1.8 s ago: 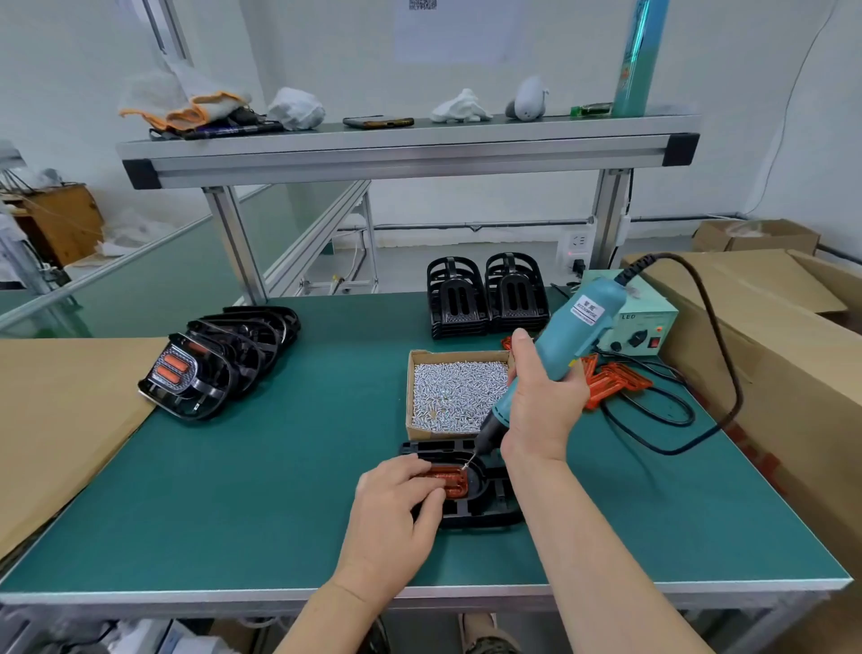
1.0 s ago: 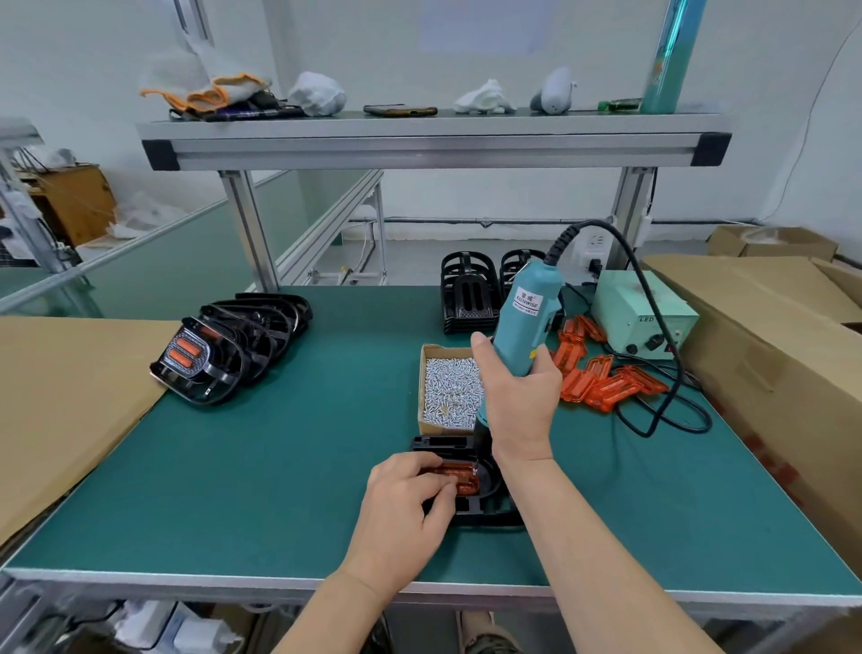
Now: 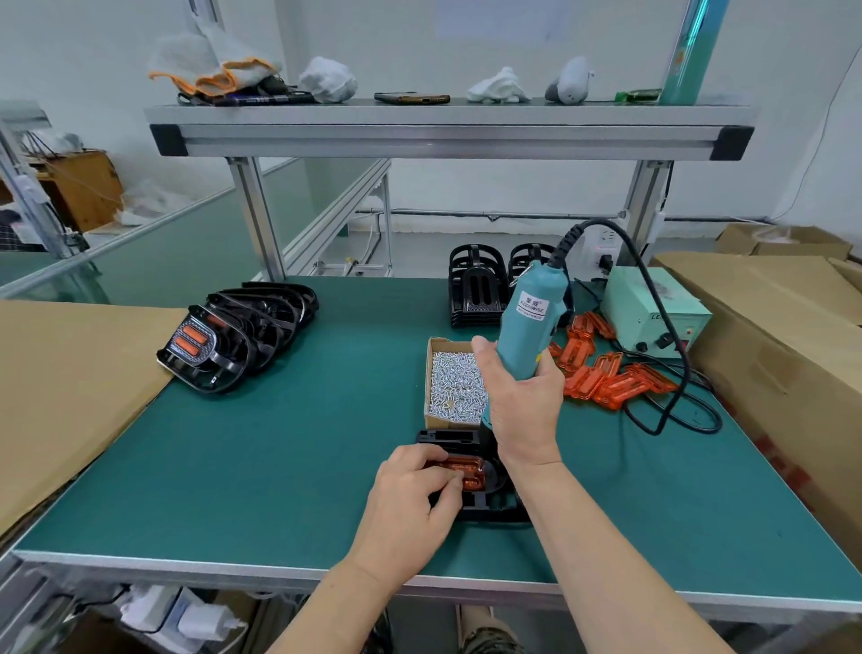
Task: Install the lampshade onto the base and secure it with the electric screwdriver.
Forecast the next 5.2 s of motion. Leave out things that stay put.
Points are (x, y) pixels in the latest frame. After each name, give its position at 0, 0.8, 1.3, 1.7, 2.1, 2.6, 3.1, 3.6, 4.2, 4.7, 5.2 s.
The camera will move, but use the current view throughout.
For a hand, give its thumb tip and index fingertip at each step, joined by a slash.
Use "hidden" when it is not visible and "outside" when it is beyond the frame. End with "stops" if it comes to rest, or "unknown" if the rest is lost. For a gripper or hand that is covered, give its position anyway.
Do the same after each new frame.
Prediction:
teal electric screwdriver: (523, 337) (625, 372) (616, 407) (617, 409) (627, 411) (622, 380) (618, 387) (607, 391) (526, 344) (484, 342) (462, 337)
small silver screw: hidden hidden hidden hidden (468, 391) (491, 451) (483, 460) (479, 463) (444, 466) hidden hidden
left hand: (456, 476)/(463, 479) (455, 476)/(465, 478) (461, 390)/(471, 386) (469, 401)/(473, 404) (466, 396)/(467, 395) (497, 471)/(492, 454) (483, 475)/(479, 458) (465, 475)/(488, 449) (462, 509)/(409, 418) stops
right hand: (477, 339)/(495, 356) (621, 338)/(612, 353) (619, 374)/(602, 388) (621, 375)/(601, 388) (615, 372)/(612, 383) (603, 336)/(607, 349) (594, 342)/(601, 355) (585, 352)/(589, 364) (490, 326)/(499, 340) (449, 330)/(462, 348) (426, 334)/(441, 354)

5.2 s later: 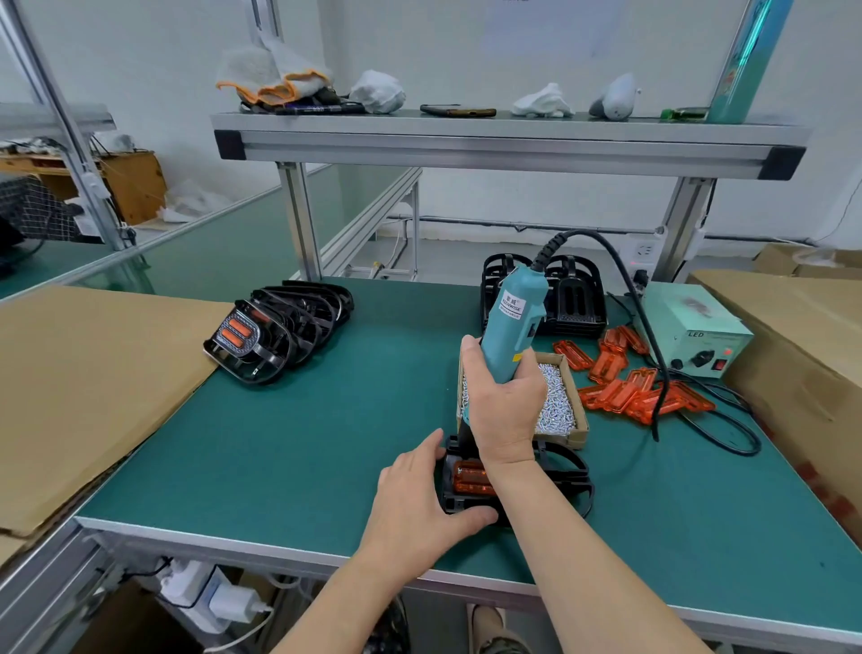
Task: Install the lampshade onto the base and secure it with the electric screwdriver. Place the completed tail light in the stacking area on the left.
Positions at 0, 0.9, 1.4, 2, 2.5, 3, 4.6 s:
teal electric screwdriver: (504, 342) (543, 346) (565, 384) (550, 391) stops
black tail light base with orange lampshade fitted: (505, 484) (505, 484) (505, 484) (505, 484) (505, 473) (437, 410) (237, 358)
left hand: (496, 505)/(442, 422) (495, 510)/(458, 448) (496, 512)/(459, 445) (492, 507)/(457, 447) (480, 479)/(454, 447) (402, 443)/(366, 420) (212, 384)/(202, 383)
right hand: (468, 337)/(480, 358) (510, 329)/(516, 345) (560, 360)/(553, 373) (566, 401)/(562, 398) (587, 491)/(551, 456) (483, 445)/(478, 448) (444, 452)/(439, 447)

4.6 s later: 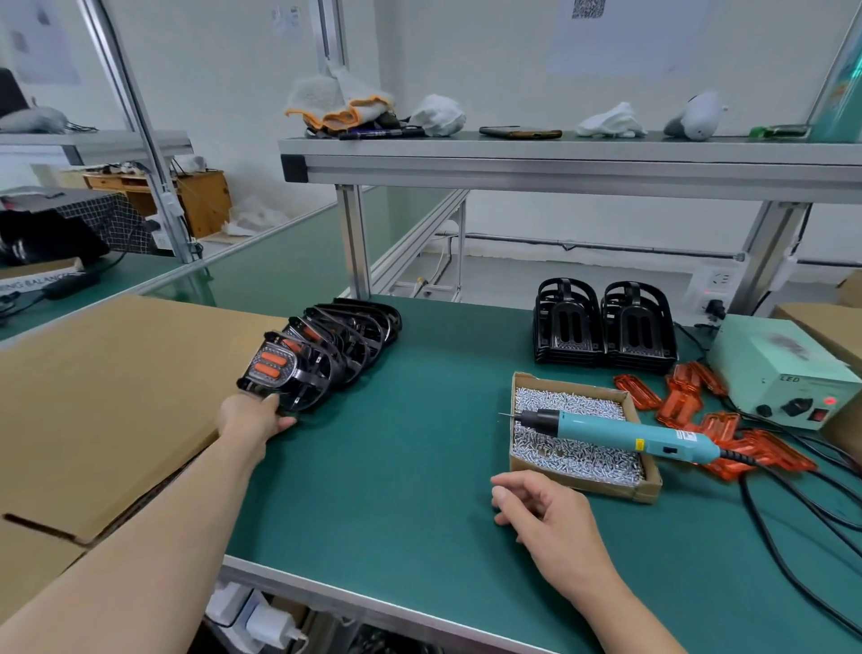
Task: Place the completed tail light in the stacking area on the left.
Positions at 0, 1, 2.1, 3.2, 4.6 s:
black tail light base with orange lampshade fitted: (287, 373) (306, 363) (308, 372) stops
left hand: (263, 399)/(253, 397) (323, 397)/(309, 400) (416, 426)/(385, 402) (433, 443)/(432, 443) (434, 442)/(430, 442)
right hand: (495, 493)/(490, 488) (499, 492)/(492, 488) (506, 491)/(495, 489) (550, 332)/(586, 306) (542, 320)/(590, 285)

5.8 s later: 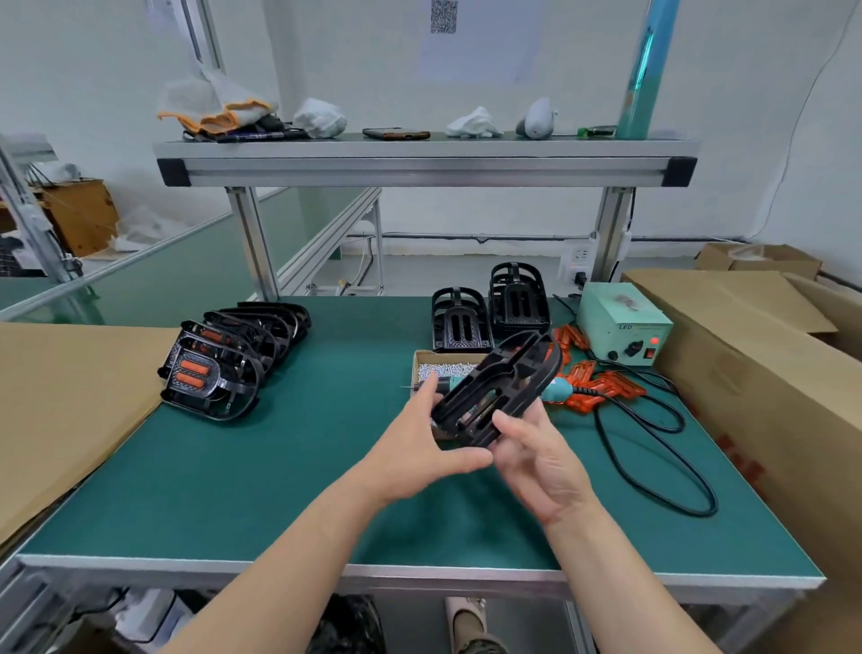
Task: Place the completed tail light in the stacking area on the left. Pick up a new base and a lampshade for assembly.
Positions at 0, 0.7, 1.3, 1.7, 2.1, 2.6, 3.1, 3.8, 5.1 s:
black plastic tail light base: (496, 387) (483, 478) stops
orange lampshade: hidden hidden hidden hidden (588, 376) (544, 343) (476, 414) (460, 442) (457, 456)
left hand: (493, 458)/(451, 376) (444, 496)/(450, 422) (434, 470)/(433, 435) (431, 465)/(433, 434) (420, 453)/(433, 432) (432, 450)/(434, 433) (432, 444)/(433, 435) (450, 459)/(439, 425) (398, 436)/(409, 422)
right hand: (483, 418)/(480, 373) (530, 443)/(523, 417) (591, 371)/(588, 357) (547, 373)/(583, 384) (566, 370)/(577, 373) (559, 350)/(559, 338) (492, 426)/(491, 414) (497, 445)/(473, 422) (481, 450)/(477, 449)

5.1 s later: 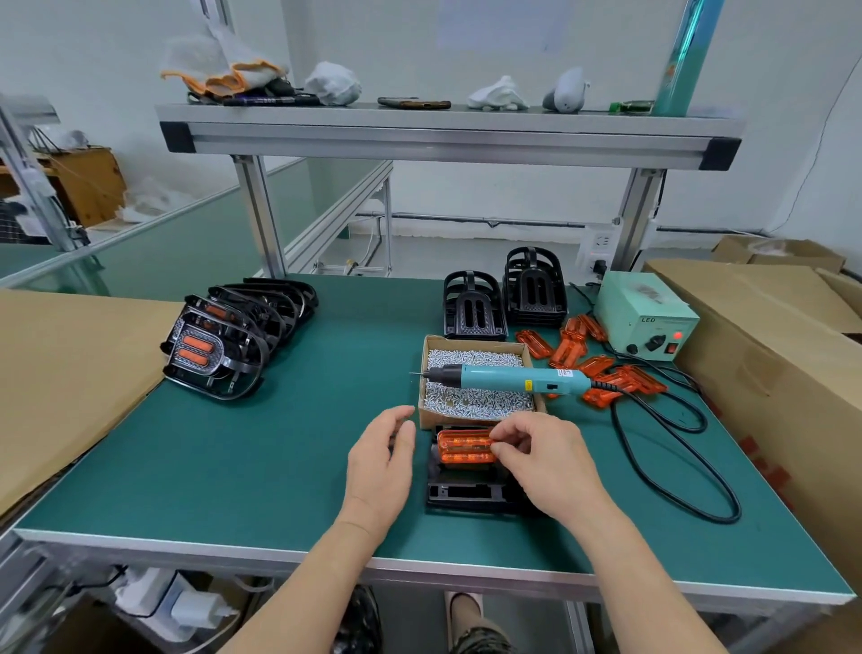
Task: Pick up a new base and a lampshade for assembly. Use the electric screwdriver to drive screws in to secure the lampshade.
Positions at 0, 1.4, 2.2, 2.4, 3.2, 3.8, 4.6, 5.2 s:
teal electric screwdriver: (510, 379) (510, 379) (512, 378) (538, 355) (542, 359) (543, 376) (551, 369) (558, 377)
orange lampshade: (466, 446) (471, 467) stops
small silver screw: hidden hidden hidden hidden hidden hidden (458, 396) (460, 431)
left hand: (407, 425)/(418, 410) (464, 465)/(467, 453) (465, 463)/(466, 454) (462, 461)/(466, 452) (429, 412)/(437, 399) (444, 376)/(455, 377) (458, 396)/(456, 401) (464, 442)/(461, 430)
right hand: (493, 443)/(489, 442) (479, 456)/(488, 459) (506, 347)/(492, 365) (529, 333)/(523, 344) (540, 321)/(538, 334) (527, 337)/(532, 344) (538, 327)/(543, 340) (544, 340)/(550, 352)

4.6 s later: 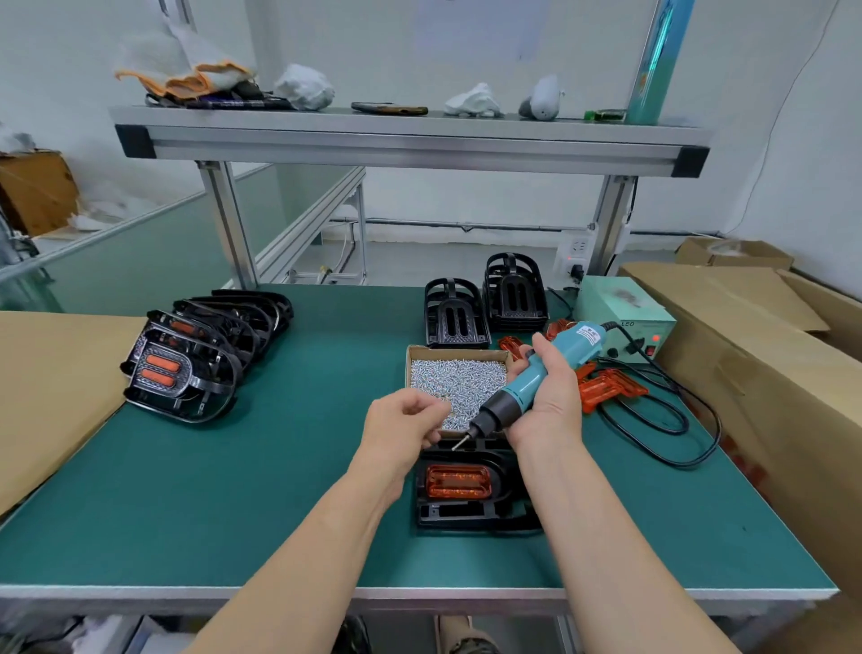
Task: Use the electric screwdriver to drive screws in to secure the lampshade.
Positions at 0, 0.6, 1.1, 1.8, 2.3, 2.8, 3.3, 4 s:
teal electric screwdriver: (539, 378) (546, 385) (555, 387) (548, 380) (556, 374) (570, 363) (579, 358) (564, 347)
small silver screw: (446, 409) (450, 447) (452, 453) (448, 448) (458, 452) (465, 454) (475, 457) (486, 472)
left hand: (445, 409)/(443, 415) (455, 458)/(451, 446) (452, 464)/(449, 453) (443, 461)/(449, 450) (443, 459)/(474, 413) (462, 456)/(472, 407) (456, 477)/(457, 480) (453, 476)/(454, 485)
right hand: (525, 335)/(529, 348) (531, 348)/(537, 361) (533, 350)/(540, 359) (525, 347)/(536, 356) (530, 342)/(538, 348) (542, 336)/(550, 342) (552, 332)/(562, 343) (524, 328)/(539, 344)

